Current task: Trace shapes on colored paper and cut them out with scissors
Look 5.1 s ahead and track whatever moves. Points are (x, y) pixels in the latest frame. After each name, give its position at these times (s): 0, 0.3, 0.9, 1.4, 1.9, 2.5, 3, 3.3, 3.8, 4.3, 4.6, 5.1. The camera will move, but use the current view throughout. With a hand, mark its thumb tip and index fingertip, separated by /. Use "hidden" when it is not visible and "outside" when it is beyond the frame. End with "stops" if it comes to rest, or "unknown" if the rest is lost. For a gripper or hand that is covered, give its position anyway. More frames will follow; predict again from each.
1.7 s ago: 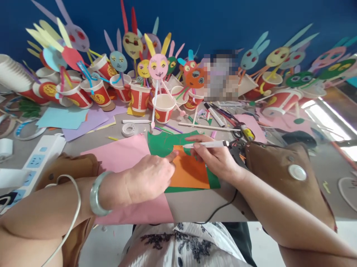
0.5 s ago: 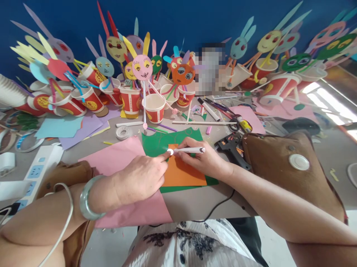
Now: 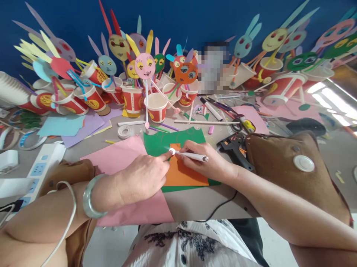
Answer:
white marker pen: (193, 156) (193, 159) (191, 162) (195, 156) (194, 152) (191, 133) (163, 137) (161, 139) (160, 135) (169, 132) (184, 130) (177, 151)
small red round template piece: (172, 152) (172, 151) (172, 151) (172, 152) (172, 151) (168, 151) (167, 153) (166, 153) (165, 153) (168, 151) (166, 150) (164, 154)
left hand: (160, 171)/(161, 174) (160, 171)/(158, 176) (160, 172)/(159, 175) (160, 172)/(159, 175) (158, 172)/(158, 174) (163, 179)/(167, 175) (173, 181)/(174, 171) (171, 180)/(173, 171) (170, 181)/(173, 171) (173, 181)/(175, 172) (169, 176)/(172, 170) (174, 186)/(176, 185)
right hand: (184, 155)/(186, 157) (184, 158)/(185, 160) (180, 161)/(178, 161) (184, 157)/(183, 158) (182, 152)/(183, 154) (175, 139)/(179, 141) (159, 147)/(167, 149) (161, 149)/(169, 152) (160, 145)/(168, 147) (165, 141)/(170, 145) (170, 135)/(171, 136) (173, 157)/(164, 151)

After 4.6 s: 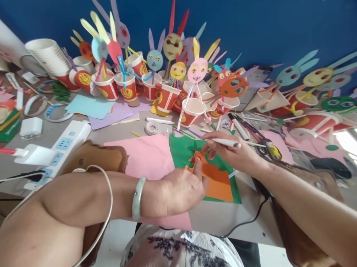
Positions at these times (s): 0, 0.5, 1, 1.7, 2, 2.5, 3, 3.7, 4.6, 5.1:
white marker pen: (223, 142) (207, 160) (249, 152) (221, 167) (245, 161) (274, 136) (281, 144) (249, 156) (254, 148) (303, 137)
small red round template piece: (197, 156) (195, 161) (195, 161) (210, 164) (227, 158) (250, 134) (262, 138) (237, 154) (246, 146) (244, 143)
left hand: (194, 183)/(195, 177) (206, 196)/(204, 194) (200, 200)/(194, 208) (197, 195)/(194, 203) (196, 193)/(196, 201) (197, 196)/(195, 201) (198, 200)/(196, 200) (198, 198)/(198, 199) stops
right hand: (206, 143)/(204, 144) (201, 165)/(193, 157) (224, 153)/(219, 143) (213, 171)/(206, 162) (225, 162)/(226, 151) (248, 137)/(252, 129) (257, 141)/(263, 134) (235, 156)/(232, 152) (245, 149)/(239, 141) (279, 139)/(289, 120)

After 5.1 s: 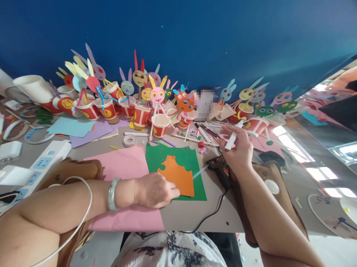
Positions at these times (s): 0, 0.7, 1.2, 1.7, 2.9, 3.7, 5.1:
white marker pen: (233, 136) (206, 151) (210, 154) (197, 182) (210, 162) (206, 162) (184, 187)
pink marker cap: hidden hidden (205, 158) hidden (184, 187) (181, 168) (171, 187)
left hand: (168, 196)/(167, 197) (166, 194)/(166, 200) (176, 201)/(172, 198) (188, 182)/(178, 185) (184, 189)/(176, 191) (183, 165)/(178, 172) (180, 173)/(167, 186)
right hand: (221, 140)/(223, 126) (210, 154)/(200, 148) (199, 159)/(199, 153) (187, 186)/(185, 183) (203, 156)/(203, 161) (200, 154)/(203, 163) (181, 190)/(179, 189)

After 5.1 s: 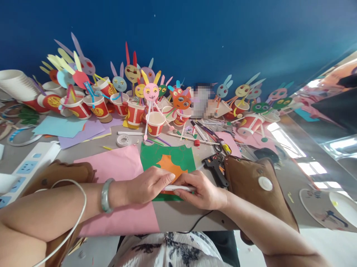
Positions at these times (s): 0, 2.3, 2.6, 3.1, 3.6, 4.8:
orange paper sheet: (172, 169) (172, 169) (172, 169) (170, 179) (169, 180) (163, 187)
small pink paper piece: (229, 143) (229, 143) (229, 143) (229, 143) (228, 139) (163, 147)
left hand: (175, 174)/(162, 187) (170, 209)/(173, 195) (168, 208)/(170, 195) (169, 203)/(162, 195) (168, 201)/(161, 197) (161, 143)/(159, 148)
right hand: (176, 192)/(175, 190) (213, 131)/(212, 122) (213, 146)/(211, 142) (234, 139)/(236, 141) (219, 139)/(230, 145) (186, 145)/(181, 138)

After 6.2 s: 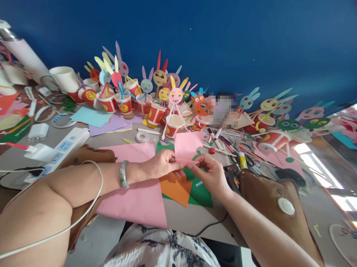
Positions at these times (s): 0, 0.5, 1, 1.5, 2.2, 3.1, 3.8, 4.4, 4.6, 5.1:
left hand: (194, 168)/(190, 168) (190, 168)/(190, 163) (192, 164)/(189, 163) (191, 165)/(186, 164) (191, 166)/(186, 163) (194, 169)/(186, 163) (189, 167)/(185, 159) (193, 168)/(181, 163) (191, 165)/(176, 163) (189, 167)/(183, 159)

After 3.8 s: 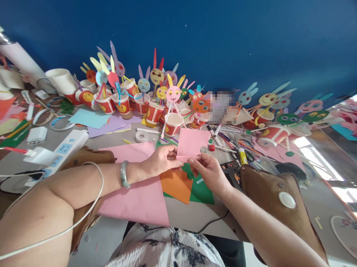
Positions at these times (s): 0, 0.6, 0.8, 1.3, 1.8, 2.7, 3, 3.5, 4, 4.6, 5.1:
left hand: (189, 165)/(185, 158) (193, 165)/(181, 161) (190, 163)/(175, 161) (189, 165)/(183, 157) (191, 164)/(180, 159) (192, 166)/(183, 159) (189, 163)/(180, 159) (193, 164)/(182, 160) (193, 165)/(189, 160) (192, 164)/(188, 161) (187, 158)/(183, 160)
right hand: (188, 158)/(194, 165) (187, 160)/(189, 166) (187, 160)/(190, 166) (188, 159)/(191, 169) (185, 163)/(187, 165) (186, 162)/(189, 171) (188, 162)/(190, 169) (189, 159)/(192, 170) (187, 162)/(192, 171) (189, 159)/(195, 169) (194, 168)/(188, 166)

